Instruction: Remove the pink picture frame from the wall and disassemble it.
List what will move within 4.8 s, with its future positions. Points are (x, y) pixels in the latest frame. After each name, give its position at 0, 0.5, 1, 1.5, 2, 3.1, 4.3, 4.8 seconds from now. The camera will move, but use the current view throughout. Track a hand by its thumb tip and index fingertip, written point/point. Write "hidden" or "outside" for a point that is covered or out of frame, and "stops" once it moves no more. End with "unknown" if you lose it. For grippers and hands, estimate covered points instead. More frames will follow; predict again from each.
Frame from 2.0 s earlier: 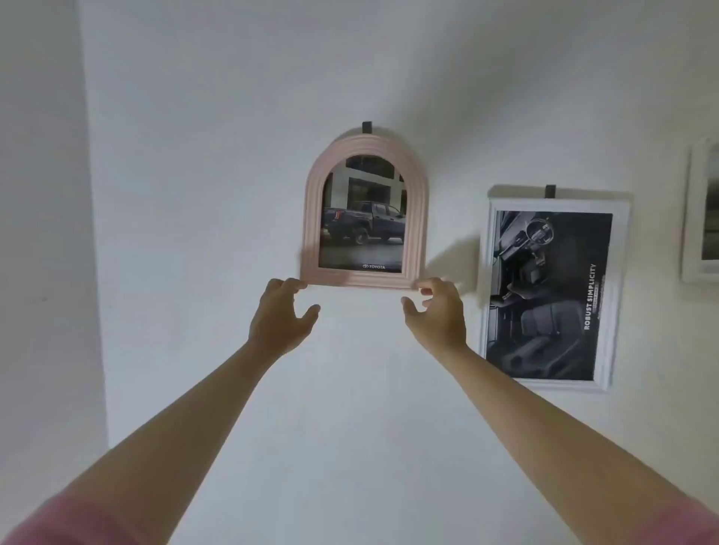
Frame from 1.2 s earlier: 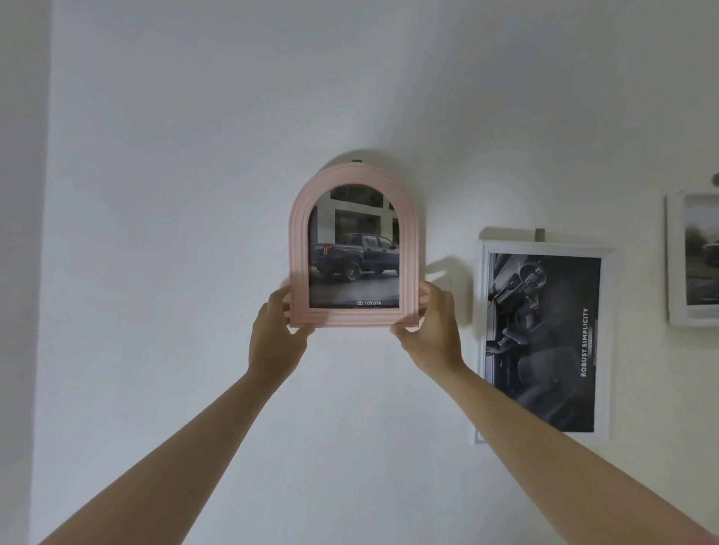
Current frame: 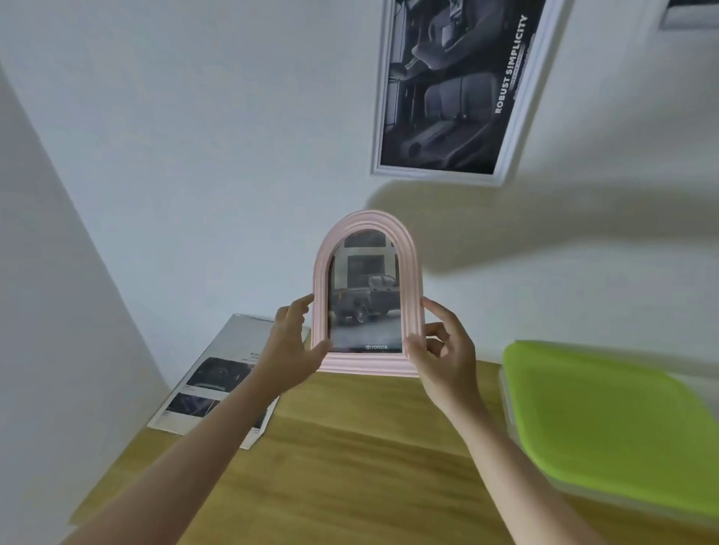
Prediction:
pink arched picture frame: (367, 294) (397, 360) (377, 396) (377, 439) (375, 472) (371, 472) (370, 481) (371, 481)
brown arched backing board: hidden hidden (377, 394) (374, 438) (374, 473) stops
arched dark truck picture with stained white back: (365, 292) (392, 363) hidden hidden hidden hidden hidden hidden
left hand: (332, 341)/(314, 294) (422, 345)/(416, 308) (338, 365)/(343, 340) (339, 456)/(324, 414) outside/(319, 467) (339, 541)/(313, 464) outside/(320, 463) outside/(320, 465)
right hand: (412, 337)/(418, 300) (413, 411)/(419, 365) (413, 408)/(426, 380) (407, 457)/(434, 424) (396, 501)/(428, 466) (373, 429)/(383, 396) (385, 422)/(415, 384) (396, 525)/(437, 485)

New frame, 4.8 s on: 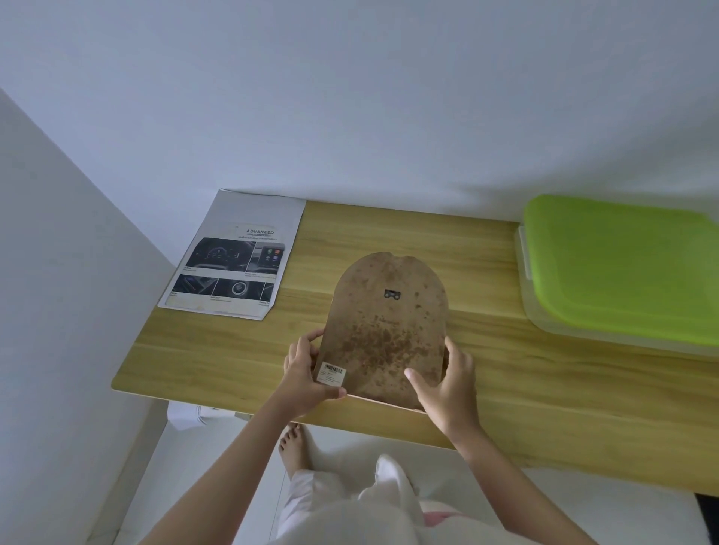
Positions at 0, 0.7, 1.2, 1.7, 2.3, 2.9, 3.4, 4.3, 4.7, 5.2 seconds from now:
pink arched picture frame: (382, 339) (330, 306) (324, 296) stops
brown arched backing board: (384, 330) (335, 292) (410, 307) (458, 330) stops
arched dark truck picture with stained white back: hidden hidden (324, 301) (324, 301) (324, 301) (326, 299) (329, 299) (329, 281) (407, 332) (576, 437)
left hand: (349, 395)/(330, 329) (294, 348)/(279, 296) (368, 359)/(355, 302) (417, 377)/(405, 341) (355, 331)/(345, 305) (296, 335)/(284, 287) (297, 334)/(287, 289) (297, 317)/(288, 268) (353, 349)/(354, 306) (521, 447)/(514, 395)
right hand: (406, 371)/(446, 338) (358, 328)/(390, 287) (438, 353)/(472, 315) (489, 377)/(511, 356) (418, 321)/(434, 299) (349, 277)/(373, 251) (350, 277)/(377, 256) (363, 258)/(375, 227) (445, 306)/(464, 287) (594, 406)/(619, 384)

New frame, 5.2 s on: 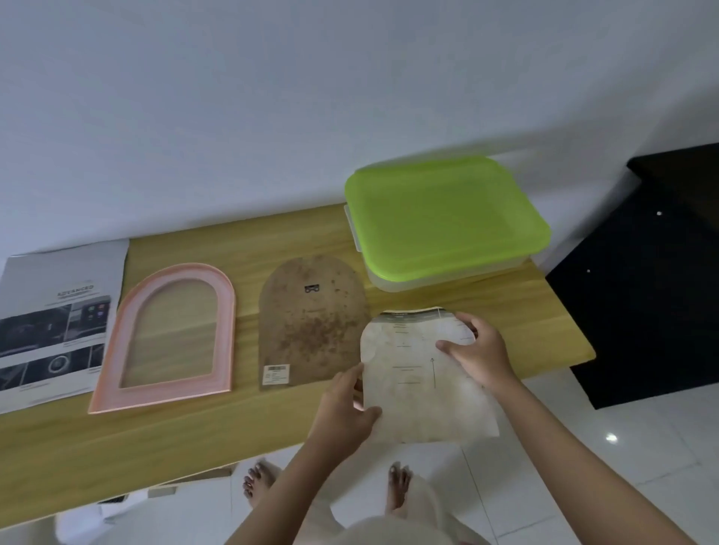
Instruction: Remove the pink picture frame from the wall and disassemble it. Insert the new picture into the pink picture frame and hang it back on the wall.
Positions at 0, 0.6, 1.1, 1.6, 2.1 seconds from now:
arched dark truck picture with stained white back: (426, 375) (453, 345) (452, 345) (452, 345) hidden
left hand: (380, 405)/(367, 361) (426, 385)/(398, 342) (395, 364)/(378, 334) (141, 358)/(132, 338) outside
right hand: (437, 342)/(454, 315) (460, 313)/(472, 293) (443, 308)/(450, 298) (210, 314)/(221, 294) (70, 317)/(86, 291)

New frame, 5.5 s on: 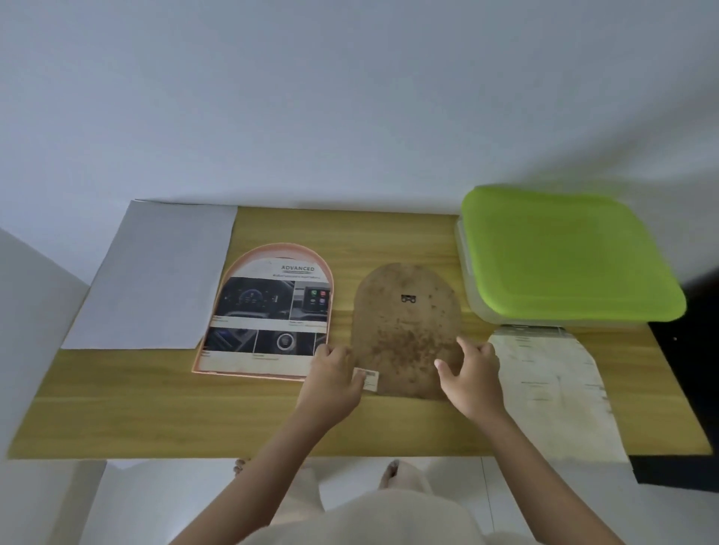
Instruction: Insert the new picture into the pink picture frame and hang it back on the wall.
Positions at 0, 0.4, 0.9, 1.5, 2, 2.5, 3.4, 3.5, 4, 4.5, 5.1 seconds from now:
brown arched backing board: (407, 331) (425, 335) (395, 319) (233, 297) (237, 301) stops
left hand: (364, 369)/(352, 347) (371, 380)/(360, 354) (345, 371)/(330, 328) (213, 357)/(208, 319) (213, 356)/(211, 326) (211, 356)/(219, 321) (208, 352)/(216, 321) (212, 351)/(216, 320) (247, 325)/(241, 280) (246, 325)/(241, 279) (239, 321)/(237, 286)
right hand: (438, 358)/(460, 337) (440, 365)/(464, 340) (425, 357)/(449, 322) (297, 336)/(332, 302) (299, 346)/(331, 310) (299, 349)/(330, 314) (295, 356)/(329, 302) (296, 355)/(329, 297) (287, 330)/(319, 269) (283, 332)/(313, 252) (287, 328)/(319, 256)

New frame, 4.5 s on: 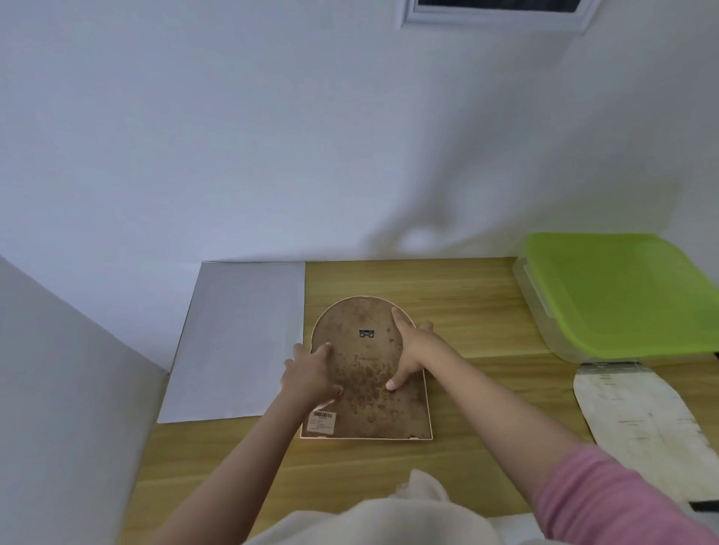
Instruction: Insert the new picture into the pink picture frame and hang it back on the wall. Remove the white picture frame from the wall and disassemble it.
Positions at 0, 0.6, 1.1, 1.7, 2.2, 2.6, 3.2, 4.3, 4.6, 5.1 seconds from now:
pink arched picture frame: (366, 369) (367, 368) (386, 347) (371, 292) (357, 250) outside outside outside outside outside
brown arched backing board: (366, 369) (367, 368) (389, 347) hidden hidden hidden hidden hidden hidden hidden
arched silver truck picture with dashboard print on back: hidden hidden hidden (371, 286) (355, 246) outside outside outside outside outside
left hand: (343, 386)/(328, 339) (338, 382)/(325, 346) (338, 361)/(346, 318) (411, 347)/(414, 318) (283, 272)/(281, 238) (112, 12)/outside unknown
right hand: (385, 392)/(396, 307) (387, 387)/(400, 309) (404, 364)/(431, 288) (408, 287)/(434, 240) (436, 218)/(443, 192) outside unknown

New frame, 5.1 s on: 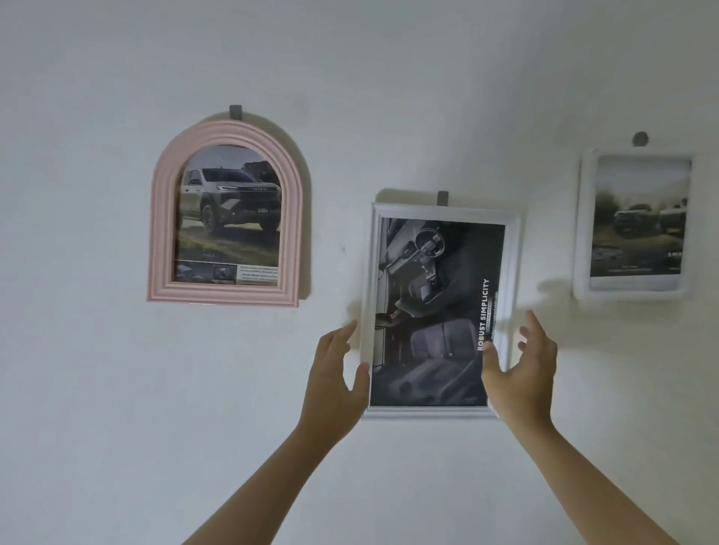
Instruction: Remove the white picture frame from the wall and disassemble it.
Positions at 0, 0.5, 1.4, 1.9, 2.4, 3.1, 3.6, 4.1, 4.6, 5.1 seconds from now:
white rectangular picture frame: (437, 311) (435, 310) outside outside outside outside outside outside outside outside
left hand: (366, 364)/(358, 321) (363, 365)/(363, 319) outside outside outside outside outside outside outside outside
right hand: (484, 344)/(528, 311) (474, 360)/(511, 328) outside outside outside outside outside outside outside outside

